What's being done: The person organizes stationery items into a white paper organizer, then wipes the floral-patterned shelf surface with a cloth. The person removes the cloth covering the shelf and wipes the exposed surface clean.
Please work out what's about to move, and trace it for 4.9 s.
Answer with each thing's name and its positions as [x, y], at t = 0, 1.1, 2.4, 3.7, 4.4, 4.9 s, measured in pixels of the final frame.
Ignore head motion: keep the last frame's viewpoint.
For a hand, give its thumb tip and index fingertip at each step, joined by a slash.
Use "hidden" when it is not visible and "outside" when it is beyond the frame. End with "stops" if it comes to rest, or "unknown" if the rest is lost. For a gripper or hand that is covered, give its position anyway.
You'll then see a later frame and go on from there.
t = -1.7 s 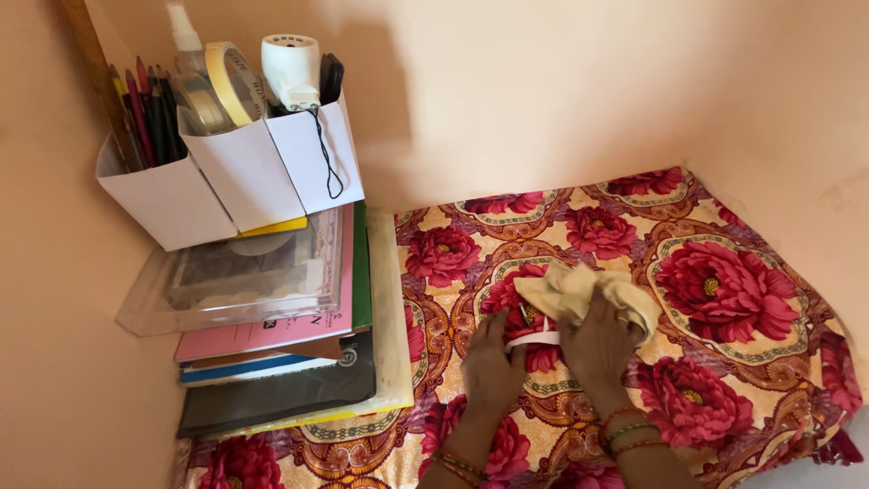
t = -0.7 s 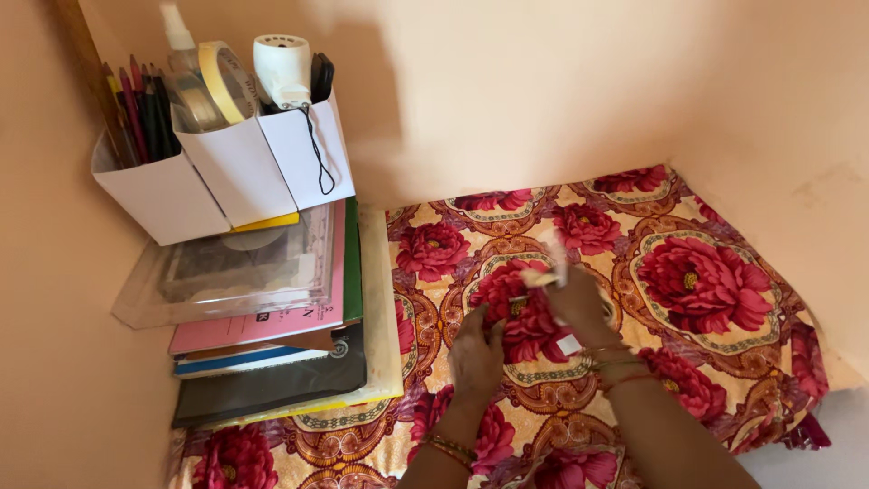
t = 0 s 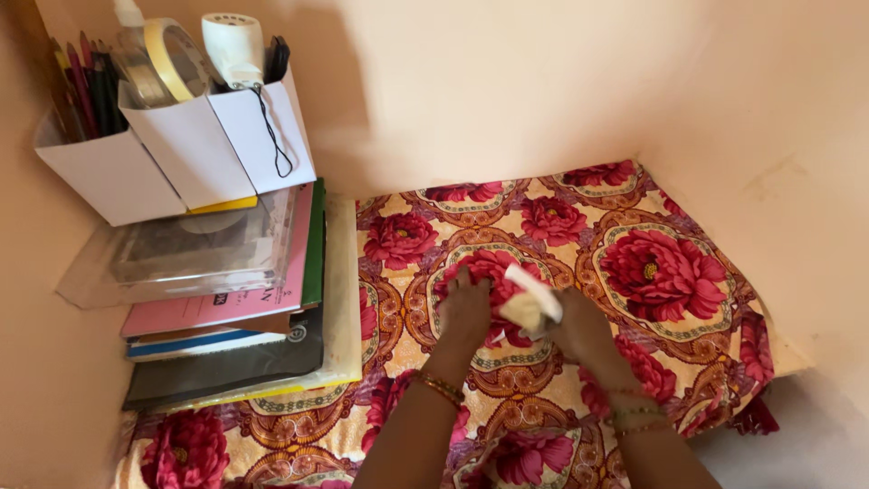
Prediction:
cream cloth: [524, 312] [477, 421] outside hidden hidden hidden
white paper strip: [534, 291] [467, 373] outside hidden hidden hidden
small white paper scrap: [497, 336] [531, 446] [449, 445] stops
left hand: [480, 303]/[481, 287] [478, 410]/[479, 390] outside unknown
right hand: [538, 330]/[543, 304] [488, 434]/[488, 395] outside outside outside [91, 477]/[104, 426]

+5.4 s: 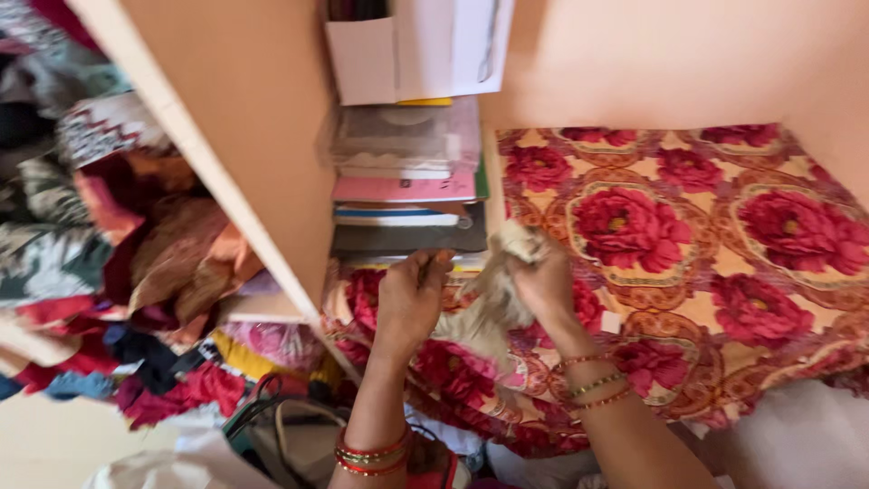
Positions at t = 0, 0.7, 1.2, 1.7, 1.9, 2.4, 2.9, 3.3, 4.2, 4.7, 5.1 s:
khaki wiping rag: [494, 292] [651, 259] [611, 256] [562, 218] [575, 211] [615, 165] [705, 172] [546, 147] [529, 108] [568, 126] [608, 98]
left hand: [441, 263]/[443, 263] [491, 291]/[488, 281] [547, 274]/[537, 247] [550, 279]/[536, 243] [548, 270]/[538, 240] [545, 216]/[532, 184] [540, 202]/[521, 176] [533, 190]/[515, 161] [529, 180]/[502, 139] [523, 182]/[506, 147] [528, 180]/[511, 150]
right hand: [504, 258]/[511, 235] [631, 301]/[648, 263] [622, 273]/[596, 251] [543, 241]/[544, 226] [593, 235]/[574, 228] [608, 182]/[603, 172] [691, 180]/[708, 163] [546, 171]/[541, 148] [528, 126]/[525, 117] [570, 138]/[567, 128] [588, 118]/[586, 105]

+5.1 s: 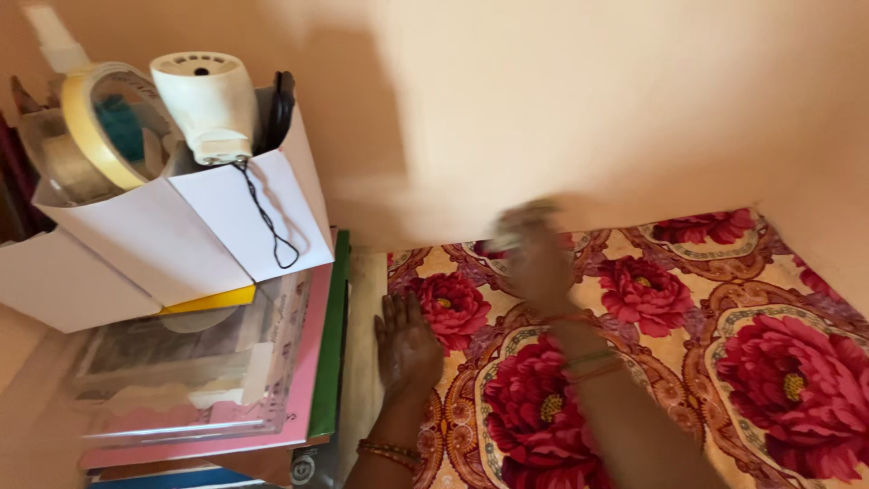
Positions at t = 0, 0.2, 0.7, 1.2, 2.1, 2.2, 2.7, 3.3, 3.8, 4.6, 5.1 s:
khaki wiping rag: [523, 224] [446, 267] [655, 253] [536, 244] [606, 255] [538, 265] [520, 274] [631, 250] [603, 260] stops
left hand: [432, 337]/[406, 294] [430, 333]/[407, 293] [425, 323]/[404, 292] [423, 322]/[403, 292] [428, 326]/[407, 288] [433, 332]/[416, 287] [509, 315]/[488, 283] [521, 295]/[492, 260] [521, 280]/[501, 250] stops
right hand: [501, 252]/[496, 232] [445, 298]/[437, 273] [624, 267]/[633, 234] [523, 266]/[509, 244] [586, 274]/[600, 261] [537, 278]/[548, 273] [509, 311]/[506, 271] [612, 270]/[612, 244] [523, 245]/[533, 235] [525, 242]/[531, 232] [523, 236]/[529, 235]

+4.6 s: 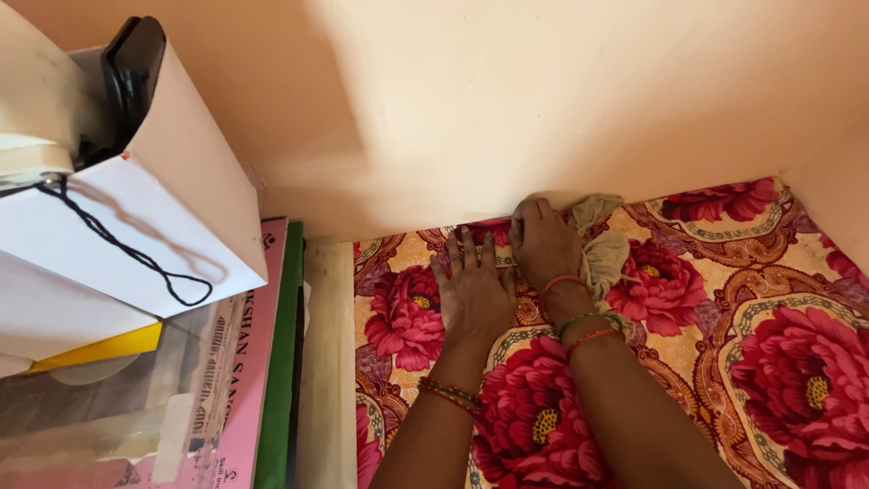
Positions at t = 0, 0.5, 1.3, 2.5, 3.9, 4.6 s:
left hand: [508, 271]/[483, 233] [509, 271]/[484, 234] [510, 268]/[484, 231] [513, 250]/[503, 213] [511, 249]/[504, 222] [513, 249]/[507, 223]
right hand: [512, 226]/[520, 215] [510, 219]/[517, 217] [531, 209]/[532, 202] [524, 227]/[534, 216] [532, 212]/[539, 213] [532, 200]/[535, 196]

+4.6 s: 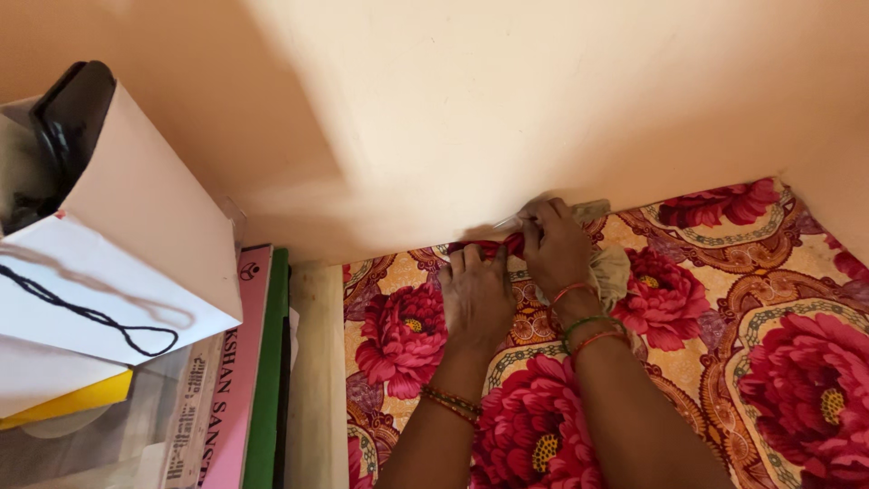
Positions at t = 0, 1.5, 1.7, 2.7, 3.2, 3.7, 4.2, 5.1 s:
khaki wiping rag: [606, 258] [430, 289] [608, 263] [422, 278] [499, 292] [695, 310] [616, 279] [619, 232]
left hand: [505, 272]/[498, 244] [387, 328]/[355, 298] [365, 331]/[349, 307] [380, 323]/[360, 294] [408, 325]/[388, 292] [413, 325]/[391, 290] [571, 333]/[553, 290] [607, 283]/[595, 247]
right hand: [523, 220]/[525, 216] [456, 346]/[433, 319] [607, 299]/[613, 280] [419, 300]/[412, 271] [496, 341]/[499, 316] [681, 347]/[693, 325] [647, 334]/[644, 300] [645, 273]/[630, 245]

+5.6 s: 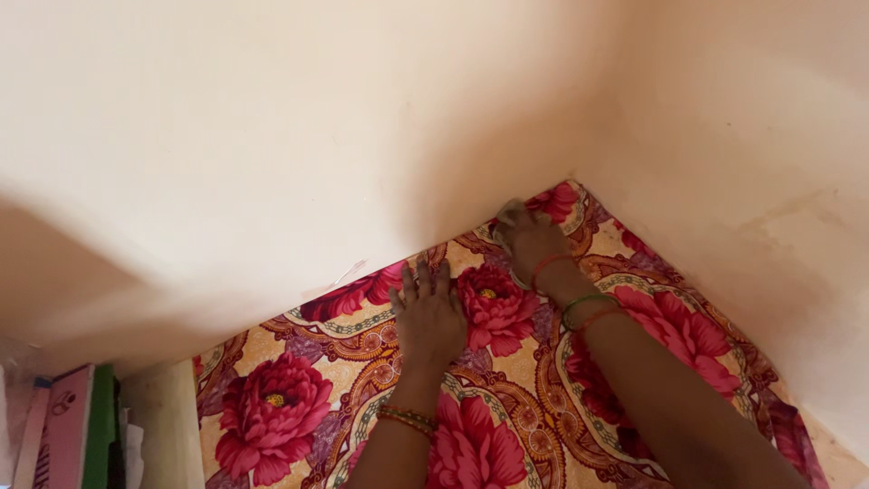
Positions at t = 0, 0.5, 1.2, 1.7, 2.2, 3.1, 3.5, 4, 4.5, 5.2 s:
khaki wiping rag: [512, 220] [534, 224] [583, 266] [572, 330] [568, 322] [320, 450] [485, 369] [347, 472] [488, 437] outside
left hand: [453, 293]/[440, 263] [455, 291]/[441, 259] [455, 294]/[441, 263] [454, 296]/[439, 265] [482, 323]/[452, 286] [256, 478]/[250, 443] [271, 474]/[259, 441] [272, 474]/[267, 440] outside/[270, 465] outside
right hand: [536, 248]/[516, 230] [538, 264]/[531, 237] [573, 321]/[584, 301] [535, 327]/[536, 291] [538, 316]/[534, 283] outside/[268, 456] [490, 409]/[463, 361] outside/[351, 479] outside/[472, 428] outside

